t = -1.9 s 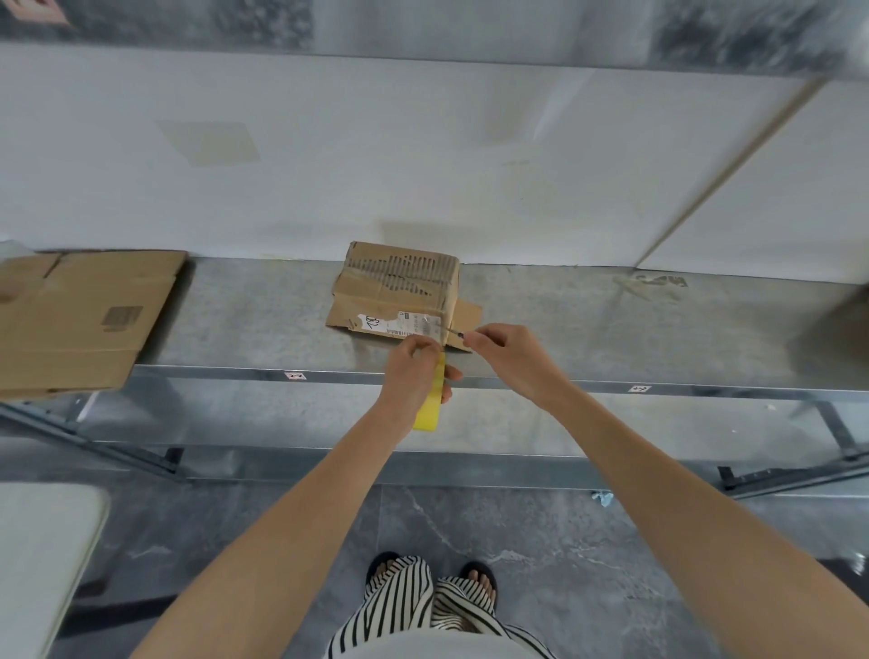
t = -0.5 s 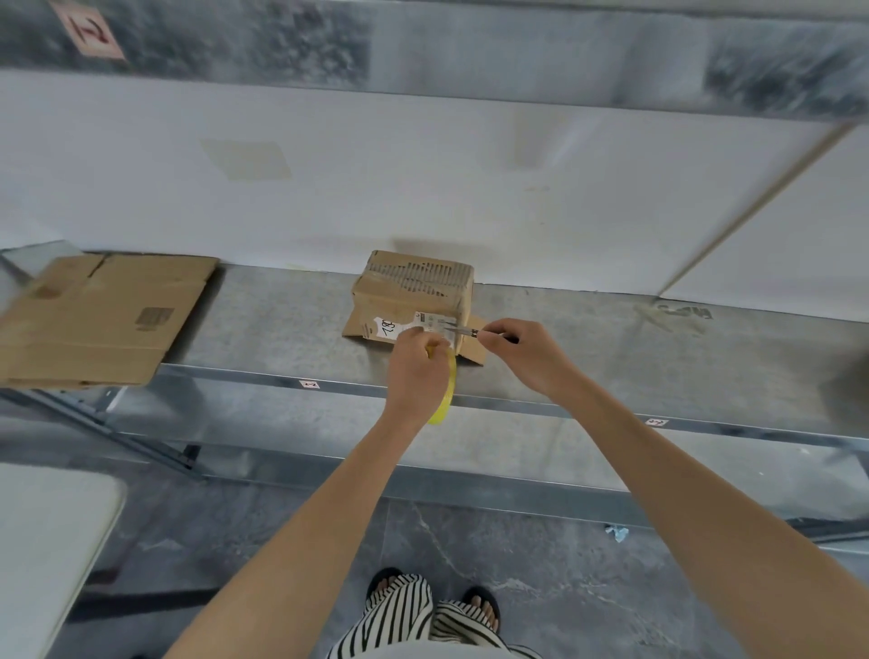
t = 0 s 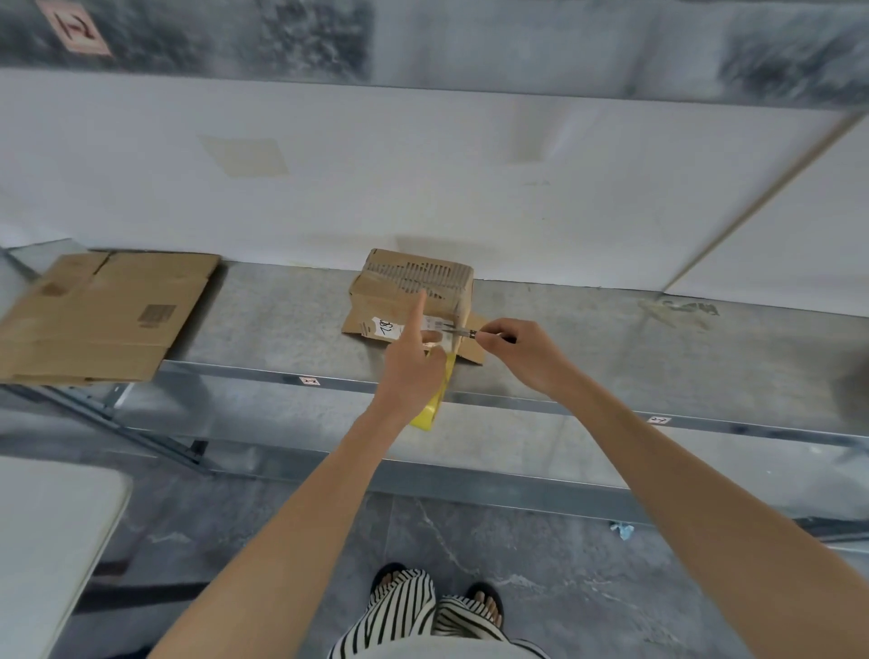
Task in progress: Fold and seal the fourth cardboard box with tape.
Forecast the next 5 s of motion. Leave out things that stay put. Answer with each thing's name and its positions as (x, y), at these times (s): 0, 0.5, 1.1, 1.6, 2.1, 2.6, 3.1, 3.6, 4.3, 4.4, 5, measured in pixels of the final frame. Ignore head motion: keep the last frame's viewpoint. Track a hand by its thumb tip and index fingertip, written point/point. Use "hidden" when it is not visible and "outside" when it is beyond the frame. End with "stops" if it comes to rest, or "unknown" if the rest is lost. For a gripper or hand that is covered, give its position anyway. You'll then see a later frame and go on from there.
yellow tape roll: (433, 395) (430, 399) (423, 401) (422, 403) (411, 406) (409, 405) (405, 402) (410, 403) (394, 406) (388, 405) (378, 404)
black thread snips: (475, 333) (473, 340) (489, 354) (467, 342) (530, 352) (536, 359) stops
left hand: (435, 345)/(419, 284) (444, 347)/(429, 293) (440, 355)/(429, 293) (441, 357)/(428, 296) (435, 359)/(427, 293) (438, 359)/(428, 293) (434, 358)/(430, 292) (438, 359)/(429, 293) (421, 360)/(418, 296) (417, 359)/(418, 295) (410, 358)/(415, 297)
right hand: (477, 332)/(474, 340) (476, 339)/(476, 359) (496, 350)/(502, 370) (481, 338)/(481, 361) (528, 353)/(530, 359) (460, 301)/(462, 272) (433, 330)/(442, 271) (418, 314)/(458, 262) (405, 321)/(454, 265) (402, 325)/(453, 266) (410, 344)/(445, 267)

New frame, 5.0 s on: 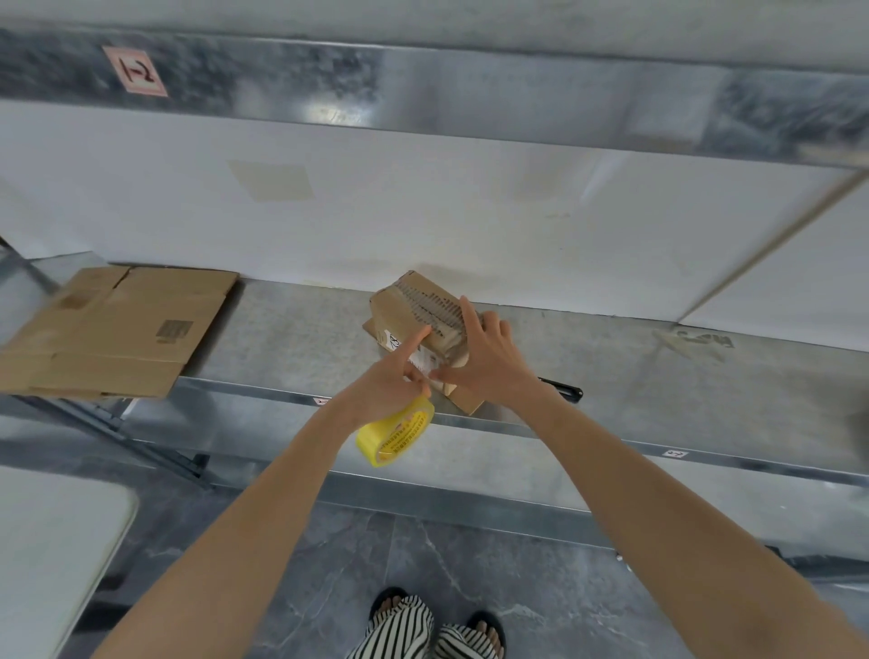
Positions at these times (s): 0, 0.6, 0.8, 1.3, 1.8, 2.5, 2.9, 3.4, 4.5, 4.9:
small cardboard box with white label: (424, 326) (413, 335) (424, 335) (430, 341) (431, 340) (432, 340) (440, 339) (438, 339) (448, 308) (459, 323)
yellow tape roll: (395, 431) (320, 403) (319, 399) (317, 390) (320, 385) (313, 380) (314, 371) stops
left hand: (427, 384)/(433, 322) (337, 354)/(347, 308) (324, 346)/(341, 312) (360, 356)/(364, 364) (360, 352)/(362, 365) (361, 367)/(365, 329) (369, 362)/(352, 320) (428, 348)/(425, 318) (436, 321)/(405, 250) (446, 350)/(429, 304)
right hand: (426, 370)/(463, 293) (424, 365)/(441, 318) (431, 359)/(444, 310) (433, 365)/(450, 317) (432, 369)/(452, 320) (432, 370)/(452, 321) (449, 367)/(461, 314) (448, 360)/(454, 319) (469, 331)/(479, 253) (470, 359)/(477, 304)

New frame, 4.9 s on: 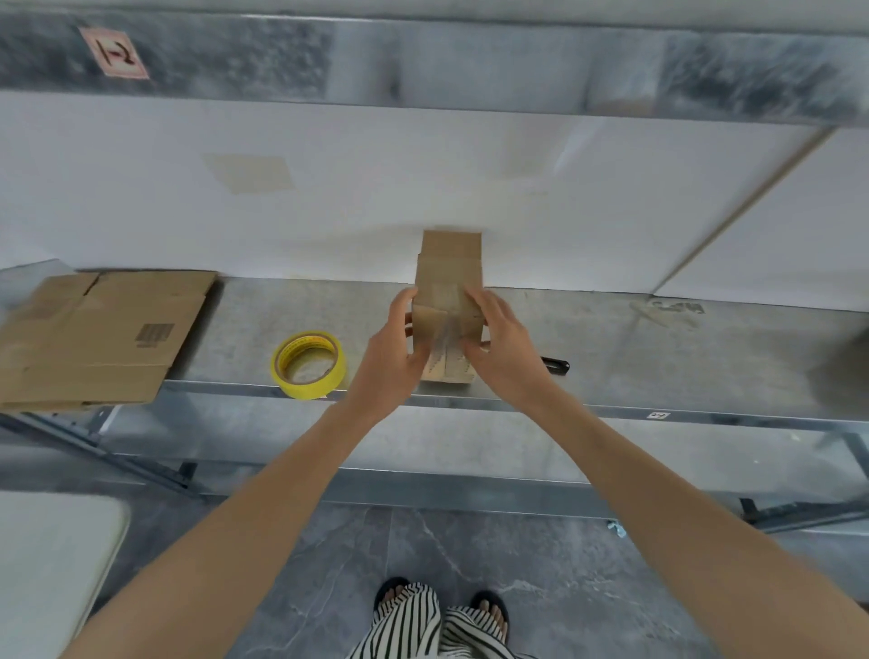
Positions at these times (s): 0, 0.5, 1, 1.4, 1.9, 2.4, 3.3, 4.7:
small cardboard box with white label: (448, 304) (442, 306) (442, 310) (441, 310) (441, 310) (441, 310) (441, 310) (419, 293)
yellow tape roll: (308, 364) (308, 364) (323, 325) (344, 283) (339, 309) (352, 339) (374, 324) (432, 343)
left hand: (438, 330)/(419, 287) (355, 339)/(345, 305) (332, 346)/(335, 354) (351, 323)/(357, 321) (358, 290)/(320, 314) (370, 302)/(324, 329) (393, 309)/(357, 318) (441, 345)/(439, 353)
right hand: (462, 338)/(465, 284) (439, 307)/(450, 275) (422, 288)/(410, 248) (390, 291)/(374, 248) (436, 282)/(429, 281) (496, 287)/(499, 295) (487, 324)/(489, 333) (424, 309)/(423, 262)

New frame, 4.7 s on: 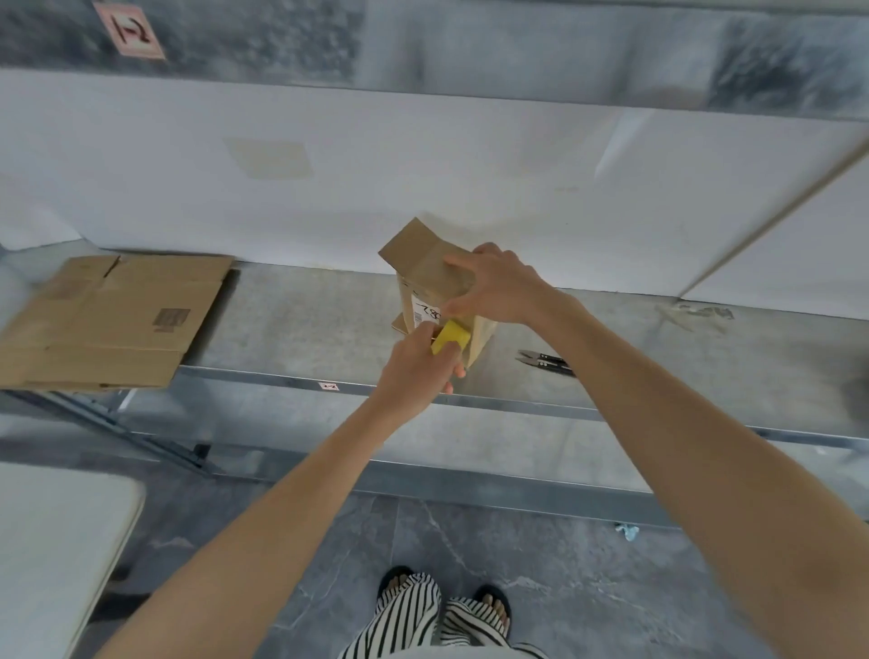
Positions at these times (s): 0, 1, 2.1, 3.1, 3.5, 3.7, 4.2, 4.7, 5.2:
small cardboard box with white label: (437, 288) (447, 281) (449, 284) (449, 284) (449, 284) (449, 284) (464, 282) (483, 284) (491, 285)
yellow tape roll: (448, 341) (456, 372) (452, 379) (456, 379) (454, 382) (454, 351) (389, 349) (330, 328) (345, 334)
black thread snips: (547, 363) (547, 363) (515, 348) (518, 343) (544, 363) stops
left hand: (457, 343)/(455, 352) (474, 332)/(479, 336) (473, 341)/(474, 343) (478, 343)/(476, 345) (475, 343)/(479, 344) (476, 352)/(471, 350) (399, 336)/(407, 349) (362, 347)/(363, 292) (405, 316)/(408, 306)
right hand: (442, 305)/(442, 256) (470, 281)/(466, 232) (518, 349)/(508, 353) (517, 349)/(515, 352) (535, 347)/(532, 330) (504, 256)/(496, 233) (478, 264)/(476, 234) (490, 270)/(504, 240) (499, 277)/(514, 246)

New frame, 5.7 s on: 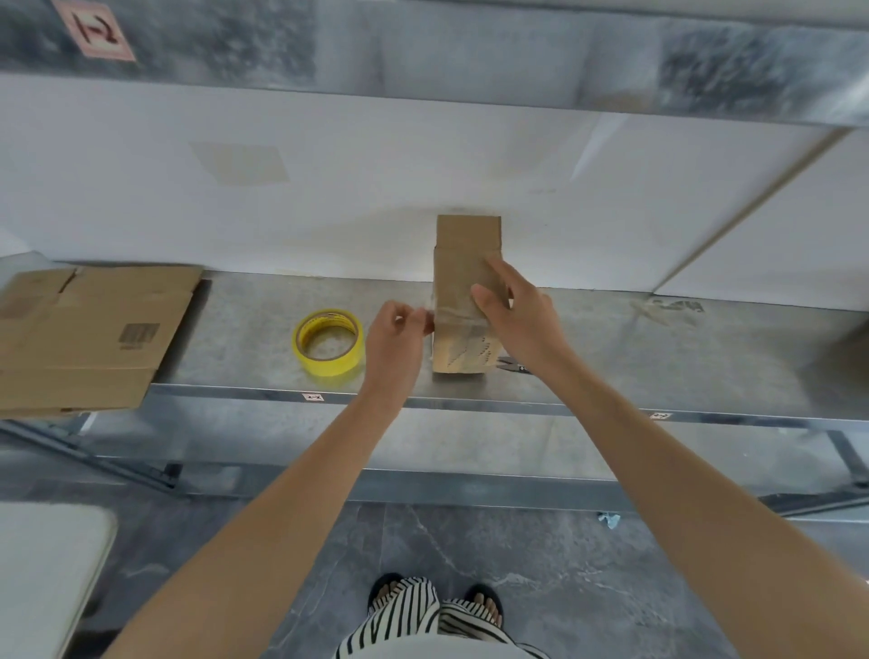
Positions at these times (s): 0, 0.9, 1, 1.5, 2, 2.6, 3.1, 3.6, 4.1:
small cardboard box with white label: (467, 295) (460, 306) (462, 306) (456, 305) (447, 317) (451, 329) (448, 329) (494, 328) (588, 299)
left hand: (422, 311)/(419, 321) (450, 298)/(444, 271) (462, 304)/(445, 270) (444, 301)/(414, 264) (413, 361)/(418, 295) (423, 327)/(422, 286) (388, 338)/(400, 303) (458, 292)/(459, 248) (517, 299)/(520, 259)
right hand: (478, 284)/(486, 253) (493, 298)/(485, 274) (489, 304)/(486, 276) (480, 305)/(502, 269) (502, 339)/(476, 313) (463, 354)/(476, 312) (518, 349)/(497, 310) (556, 372)/(542, 323) (680, 349)/(665, 297)

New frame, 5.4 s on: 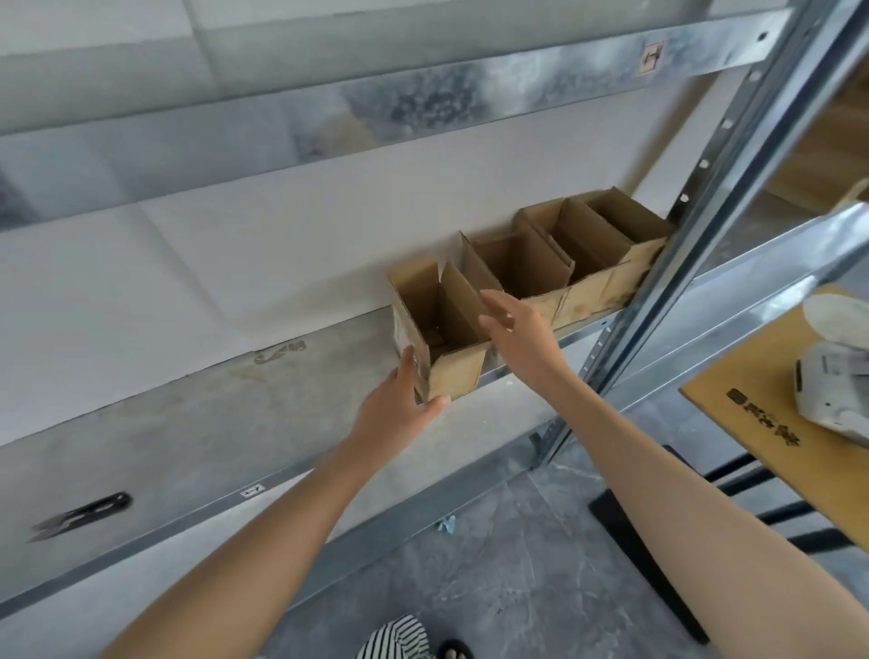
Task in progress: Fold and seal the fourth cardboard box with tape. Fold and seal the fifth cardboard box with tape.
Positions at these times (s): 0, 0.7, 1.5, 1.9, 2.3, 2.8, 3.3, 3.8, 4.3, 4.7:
small cardboard box with white label: (441, 329) (461, 293) (487, 278) (487, 278) hidden hidden hidden hidden hidden hidden
left hand: (447, 393)/(414, 341) (461, 346)/(443, 314) (136, 446)/(134, 420) outside outside outside outside outside outside outside
right hand: (479, 316)/(481, 289) (517, 349)/(517, 318) (250, 404)/(257, 367) outside outside outside outside outside outside outside

